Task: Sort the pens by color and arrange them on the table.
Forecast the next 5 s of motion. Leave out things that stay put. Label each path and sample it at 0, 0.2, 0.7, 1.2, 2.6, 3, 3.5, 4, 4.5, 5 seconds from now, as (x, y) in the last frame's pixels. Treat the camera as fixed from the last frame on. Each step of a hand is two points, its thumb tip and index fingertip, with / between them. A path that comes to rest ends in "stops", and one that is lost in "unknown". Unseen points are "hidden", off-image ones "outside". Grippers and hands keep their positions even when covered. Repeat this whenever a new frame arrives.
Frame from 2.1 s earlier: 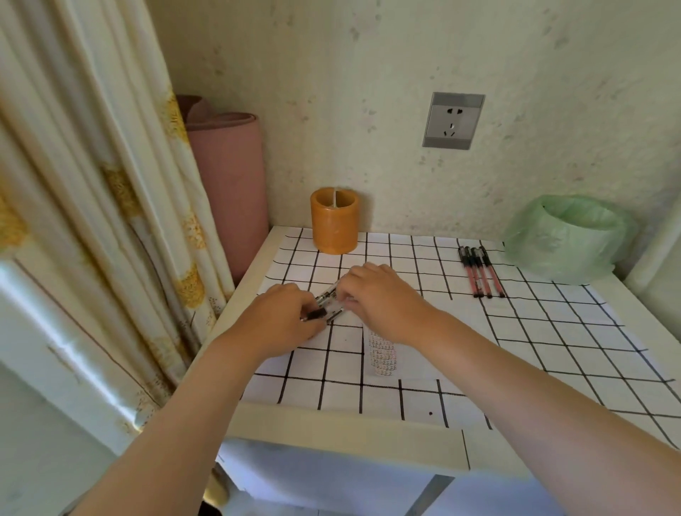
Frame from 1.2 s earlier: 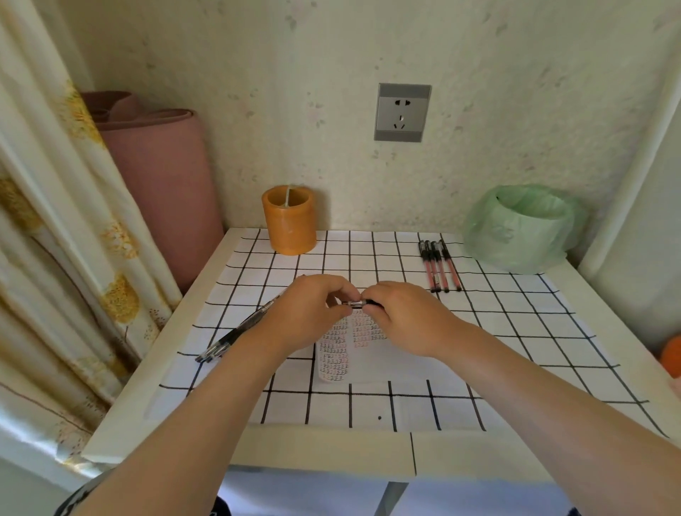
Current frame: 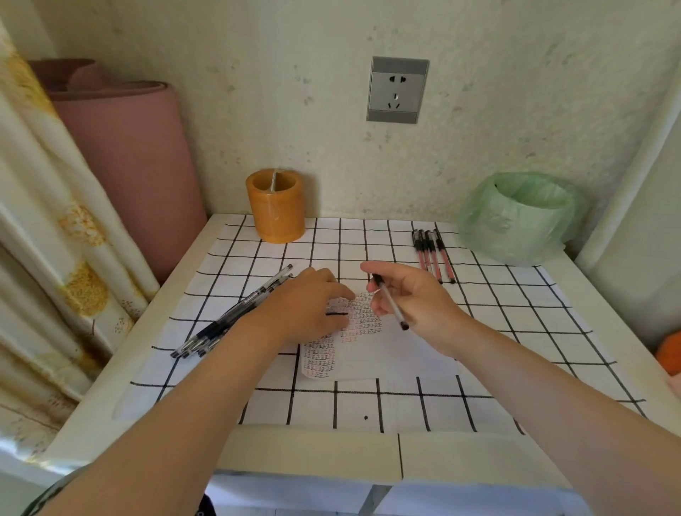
black gel pen: (390, 301) (406, 281) (401, 320) (395, 322) (401, 324) (410, 294) (398, 295) (382, 294) (380, 297) (431, 299)
left hand: (351, 317)/(356, 292) (354, 328)/(359, 296) (360, 325)/(359, 296) (360, 325)/(359, 296) (361, 326)/(359, 295) (343, 323)/(348, 294) (329, 312)/(331, 302) (333, 301)/(338, 293) (362, 306)/(358, 298) (407, 292)/(403, 301)
right hand: (379, 300)/(361, 272) (379, 291)/(364, 298) (361, 334)/(369, 331) (358, 337)/(366, 334) (362, 340)/(372, 337) (373, 301)/(371, 296) (391, 277)/(379, 256) (379, 291)/(368, 288) (363, 311)/(378, 310) (394, 302)/(437, 314)

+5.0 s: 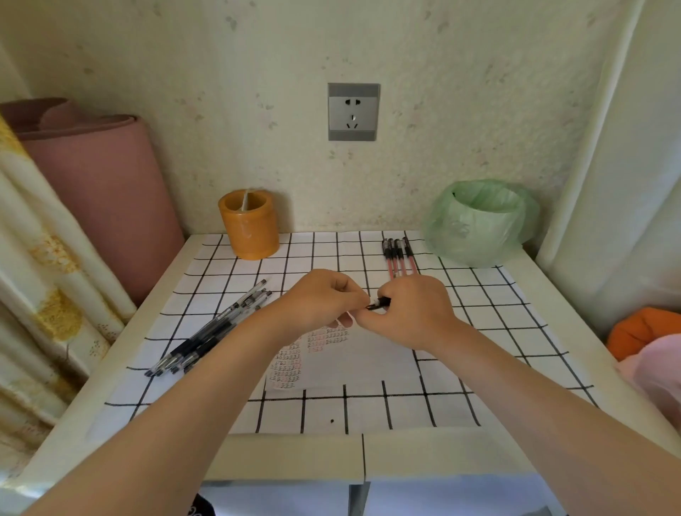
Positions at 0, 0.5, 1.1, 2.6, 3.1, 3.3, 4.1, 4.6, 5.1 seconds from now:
black gel pen: (381, 303) (407, 269) (467, 158) (452, 198) stops
black gel pen: hidden hidden hidden hidden (211, 337) (209, 333) (298, 310) (331, 303) (348, 300)
left hand: (366, 298)/(364, 308) (393, 260)/(392, 270) (394, 306)/(388, 284) (222, 334)/(216, 323) (217, 356)/(211, 335) (212, 354)/(211, 331) (282, 315)/(283, 310) (309, 307)/(307, 303) (295, 308)/(295, 304)
right hand: (354, 309)/(398, 318) (411, 275)/(405, 271) (469, 163)/(466, 158) (241, 324)/(232, 321) (239, 328)/(221, 332) (242, 319)/(225, 320) (294, 313)/(293, 311) (311, 303)/(315, 305) (344, 302)/(332, 304)

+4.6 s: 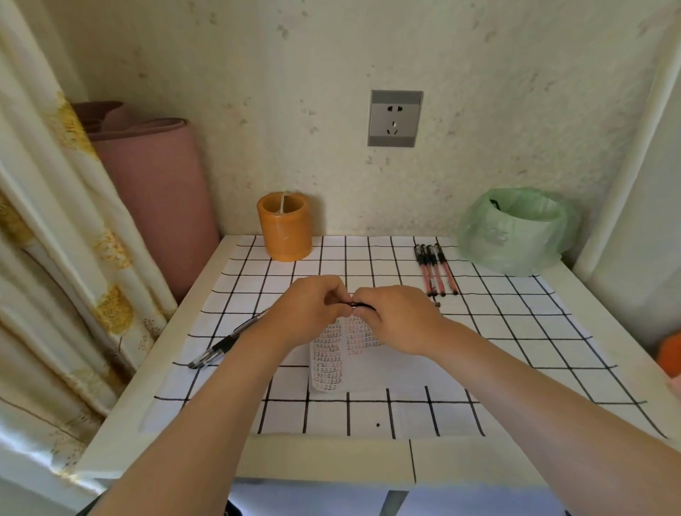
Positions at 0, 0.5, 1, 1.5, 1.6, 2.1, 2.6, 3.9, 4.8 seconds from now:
black gel pen: (372, 306) (389, 304) (411, 309) (412, 326) (413, 328) (408, 334) (411, 337) (412, 337) (406, 304)
left hand: (351, 310)/(350, 306) (334, 310)/(335, 306) (346, 328)/(350, 318) (370, 338)/(365, 319) (370, 338)/(365, 319) (370, 338)/(365, 319) (370, 338)/(365, 319) (370, 338)/(365, 318) (344, 334)/(344, 317)
right hand: (353, 306)/(355, 308) (384, 306)/(373, 308) (373, 311)/(371, 316) (373, 347)/(378, 344) (373, 348)/(380, 344) (370, 349)/(378, 346) (372, 351)/(380, 347) (372, 351)/(378, 350) (391, 302)/(372, 284)

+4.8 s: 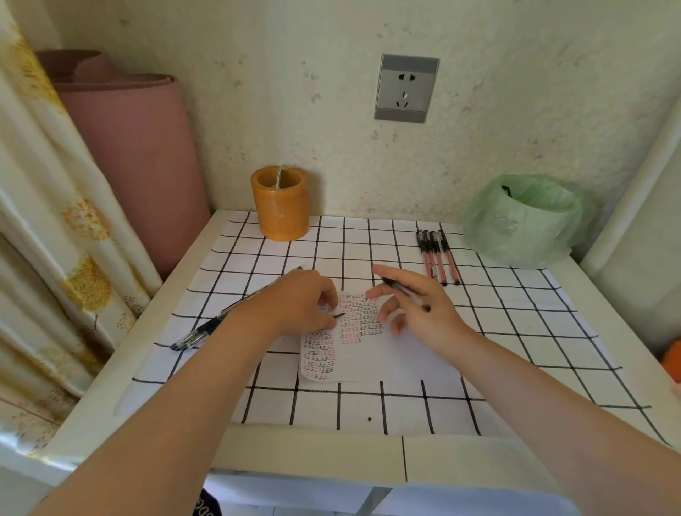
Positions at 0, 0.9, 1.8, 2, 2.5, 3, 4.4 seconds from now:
black gel pen: (405, 293) (383, 299) (378, 302) (359, 283) (362, 239) (352, 246) (351, 249)
left hand: (338, 321)/(338, 304) (346, 306)/(349, 296) (362, 301)/(363, 302) (330, 262)/(331, 262) (295, 295)/(295, 277) (289, 307)/(290, 282) (285, 303)/(284, 295)
right hand: (390, 290)/(371, 271) (378, 300)/(366, 297) (351, 319)/(373, 306) (377, 298)/(364, 284) (381, 260)/(374, 260) (354, 256)/(360, 251) (305, 311)/(290, 293)

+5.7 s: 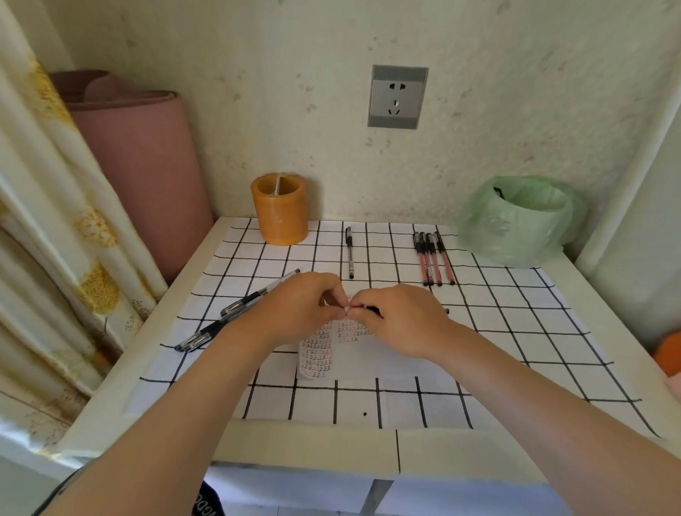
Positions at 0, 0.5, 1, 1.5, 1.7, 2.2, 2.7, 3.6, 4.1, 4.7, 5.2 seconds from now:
black gel pen: (375, 310) (385, 314) (402, 312) (401, 319) (400, 321) (399, 324) (400, 327) (399, 326) (409, 302) (382, 285) (376, 293)
left hand: (345, 312)/(347, 308) (327, 315)/(330, 310) (355, 324)/(349, 311) (360, 329)/(349, 311) (360, 326)/(350, 310) (362, 328)/(350, 311) (362, 329)/(350, 310) (362, 328)/(350, 311) (344, 318)/(348, 309) (334, 297)/(343, 298) (335, 295)/(346, 295)
right hand: (349, 306)/(349, 308) (385, 304)/(356, 299) (376, 323)/(371, 317) (368, 336)/(376, 332) (367, 337)/(374, 334) (367, 338)/(374, 334) (368, 341)/(375, 338) (366, 342)/(374, 338) (376, 309)/(372, 305) (373, 289)/(371, 257) (372, 295)/(360, 290)

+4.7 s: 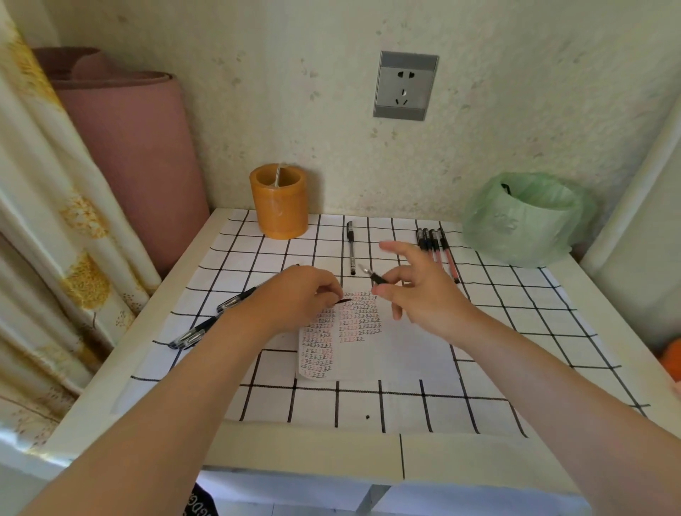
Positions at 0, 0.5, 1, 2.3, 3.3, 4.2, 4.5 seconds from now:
black gel pen: (389, 284) (382, 292) (373, 317) (364, 249) (351, 246) stops
black gel pen: hidden hidden hidden hidden (245, 306) (310, 282) (352, 300)
left hand: (336, 294)/(345, 295) (337, 293)/(348, 292) (364, 327)/(359, 328) (278, 291)/(280, 267) (230, 329)/(229, 313) (297, 286)/(294, 282) (333, 303)/(340, 299)
right hand: (377, 286)/(376, 253) (376, 293)/(363, 288) (338, 337)/(384, 324) (388, 272)/(384, 271) (257, 305)/(249, 293) (294, 289)/(297, 277) (342, 301)/(347, 308)

